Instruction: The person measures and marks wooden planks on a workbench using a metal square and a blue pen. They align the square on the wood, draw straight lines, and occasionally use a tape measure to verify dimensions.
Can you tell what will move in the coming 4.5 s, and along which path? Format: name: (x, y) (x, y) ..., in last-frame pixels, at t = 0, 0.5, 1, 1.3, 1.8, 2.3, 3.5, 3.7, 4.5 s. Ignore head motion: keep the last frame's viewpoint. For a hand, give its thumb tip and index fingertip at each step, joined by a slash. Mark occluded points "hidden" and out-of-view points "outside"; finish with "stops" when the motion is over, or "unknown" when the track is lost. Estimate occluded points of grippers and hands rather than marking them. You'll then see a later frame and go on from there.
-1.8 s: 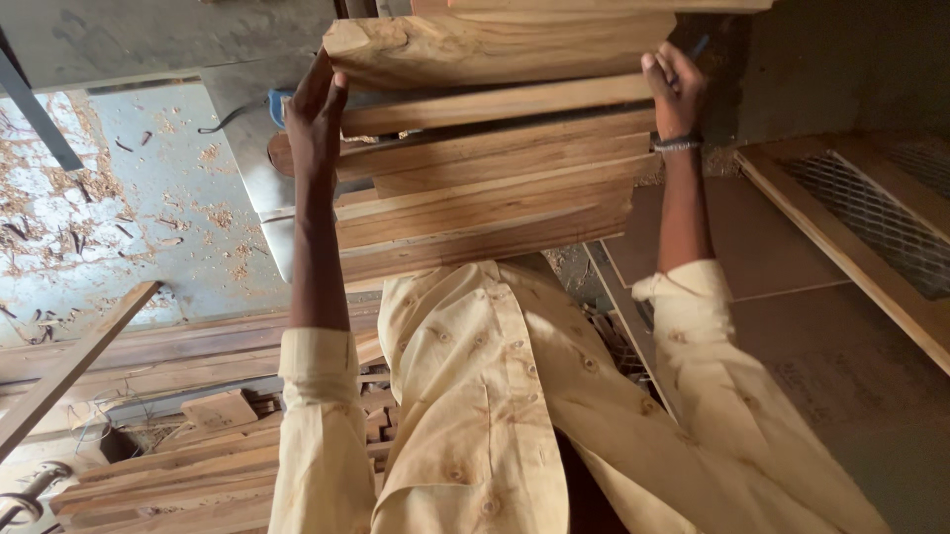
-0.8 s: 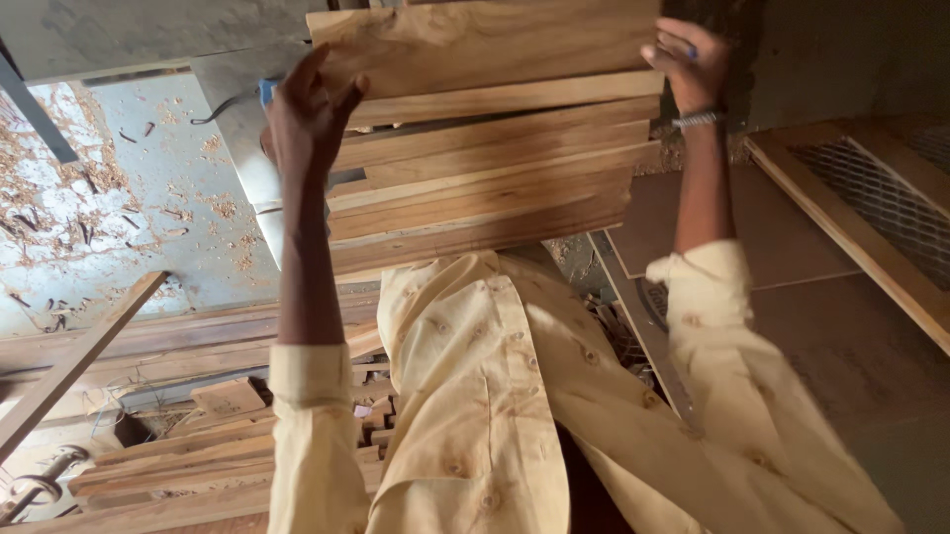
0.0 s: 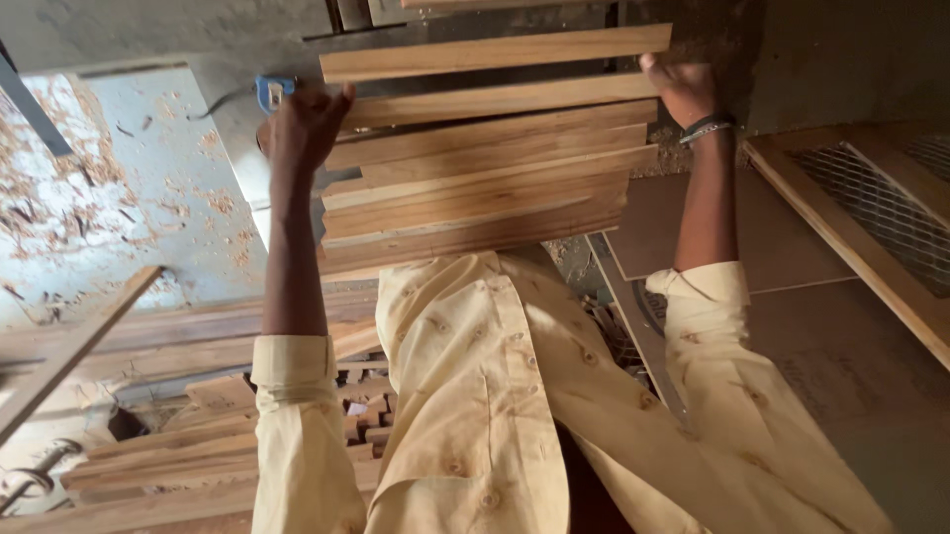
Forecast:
wooden plank with knotty grain: (496, 53) (496, 53) (496, 53) (496, 53) (496, 53) (496, 53) (526, 86) (519, 81) (512, 60)
pale wooden plank: (497, 99) (577, 84) (729, 50) (705, 8) (431, 46) (498, 86) (519, 108) (515, 102) (506, 83)
blue pen: (772, 69) (855, 63) (727, 42) (637, 27) outside (731, 44) (639, 196) (630, 212) hidden
left hand: (347, 93)/(336, 120) (362, 97)/(350, 103) (472, 57)/(495, 76) (530, 70)/outside (419, 79)/(388, 17) (367, 109)/(358, 82) (487, 87)/(487, 53) (423, 106)/(410, 73) (343, 189)/(336, 170)
right hand: (647, 61)/(667, 97) (723, 125)/(779, 68) unknown

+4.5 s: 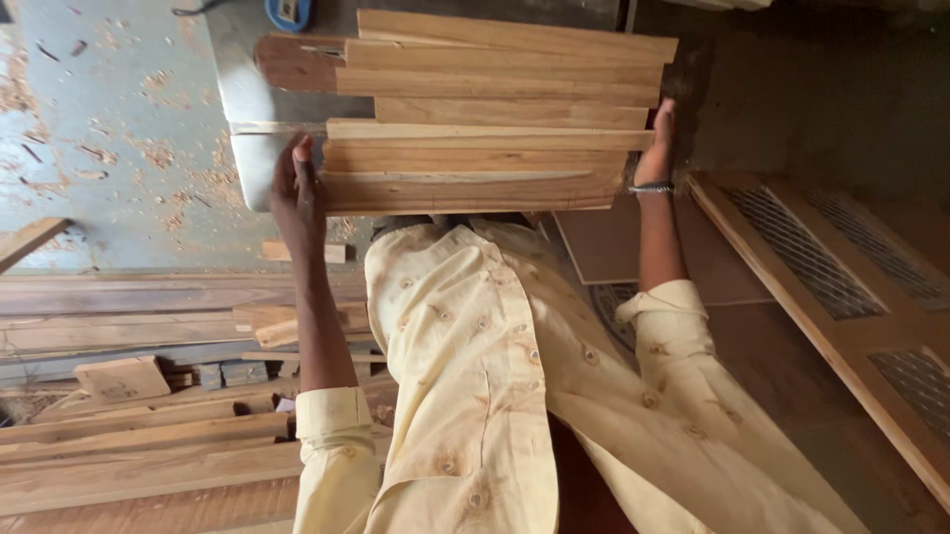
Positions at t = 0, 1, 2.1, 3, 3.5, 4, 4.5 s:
blue pen: hidden (639, 6) outside (617, 25) (639, 28) (623, 7) (668, 94)
left hand: (298, 148)/(290, 128) (496, 143)/(469, 96) (489, 141)/(462, 94) (490, 136)/(462, 87) (485, 138)/(454, 87) (479, 142)/(450, 90) (466, 36)/outside
right hand: (672, 106)/(668, 86) (635, 34)/(616, 18) (657, 32)/outside (635, 51)/(615, 26) (649, 55)/(621, 27) (627, 36)/(609, 6) (654, 112)/(657, 83)

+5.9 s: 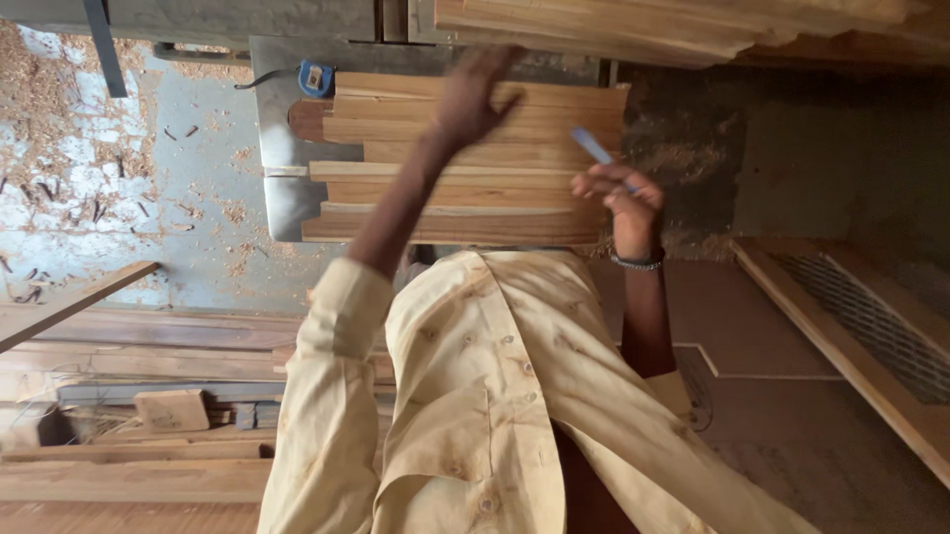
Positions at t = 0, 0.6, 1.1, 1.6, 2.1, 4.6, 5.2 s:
blue pen: (603, 156) (463, 138) (388, 230) (410, 229) (412, 231) (557, 174) (497, 159)
metal try square: (105, 47) (105, 47) (105, 47) (105, 47) (105, 47) hidden (382, 159)
left hand: (523, 94)/(522, 52) (459, 160)/(466, 148) (394, 245)/(404, 243) (415, 239)/(428, 240) (418, 241)/(428, 242) unknown
right hand: (610, 194)/(595, 171) (546, 117)/(556, 87) (496, 61)/(500, 68) (493, 44)/(494, 72) (522, 39)/(513, 40) (561, 183)/(583, 165) (433, 210)/(464, 143)

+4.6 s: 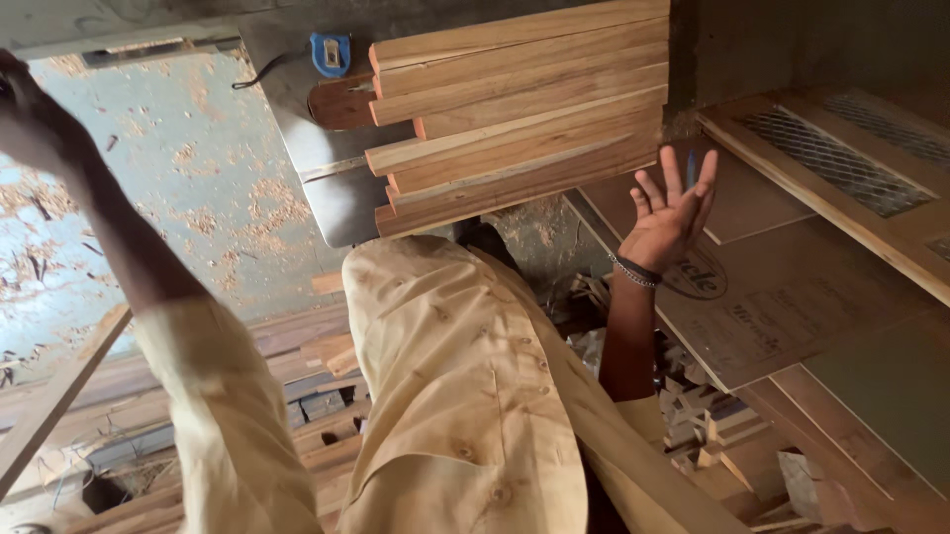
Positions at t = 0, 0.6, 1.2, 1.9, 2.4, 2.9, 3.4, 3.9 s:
blue pen: (690, 172) (731, 220) (709, 278) (645, 221) (652, 246) (716, 249) (716, 237) (716, 237)
metal try square: hidden (565, 225) (669, 293) (627, 162) (618, 167) (624, 182) (622, 190) (620, 191)
right hand: (708, 187)/(711, 155) (650, 274)/(698, 213) (674, 319)/(680, 299) (627, 238)/(618, 233) (637, 241)/(632, 226) (721, 243)/(702, 223) (734, 240)/(710, 223) (725, 238)/(708, 221)

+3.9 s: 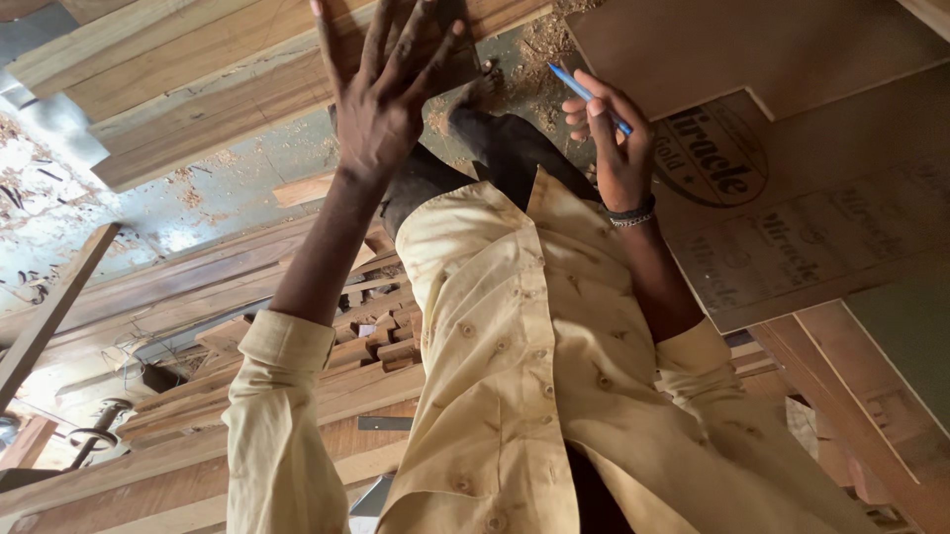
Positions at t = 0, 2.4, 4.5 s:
blue pen: (589, 98) hidden (516, 26)
metal try square: (457, 42) (468, 58) (461, 53)
left hand: (384, 73)/(456, 36) (408, 73)/(461, 39) (406, 69)/(452, 26)

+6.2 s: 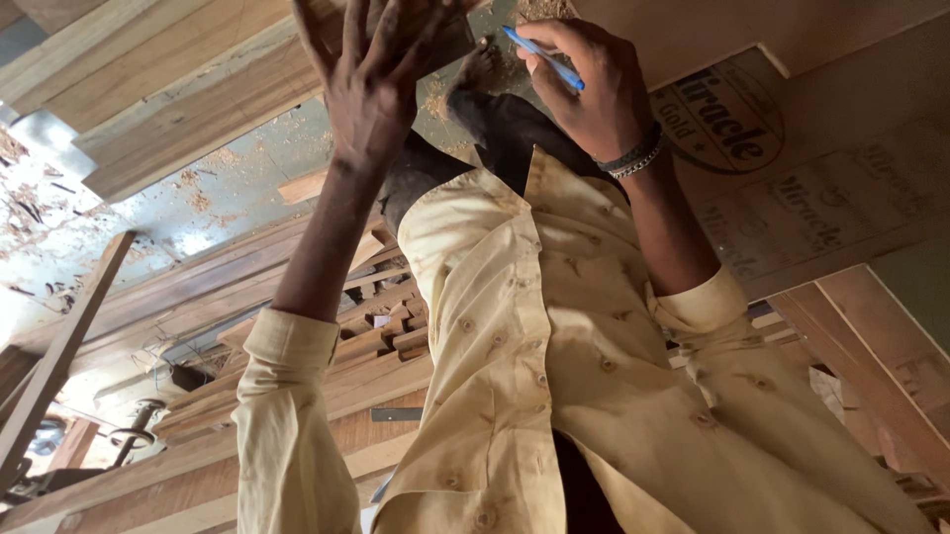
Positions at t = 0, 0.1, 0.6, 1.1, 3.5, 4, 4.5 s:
blue pen: (543, 58) (545, 57) (553, 52) (559, 47) hidden hidden outside
metal try square: (451, 36) (450, 36) (451, 32) (447, 31) (437, 16) (447, 18) (446, 26)
left hand: (398, 57)/(439, 12) (397, 57)/(439, 10) (390, 60)/(437, 11) (379, 45)/(434, 10) (385, 50)/(433, 3) (444, 75)/(437, 12) (416, 52)/(437, 10)
right hand: (533, 57)/(524, 28) (535, 57)/(526, 28) (543, 55)/(533, 25) (551, 45)/(541, 15) unknown

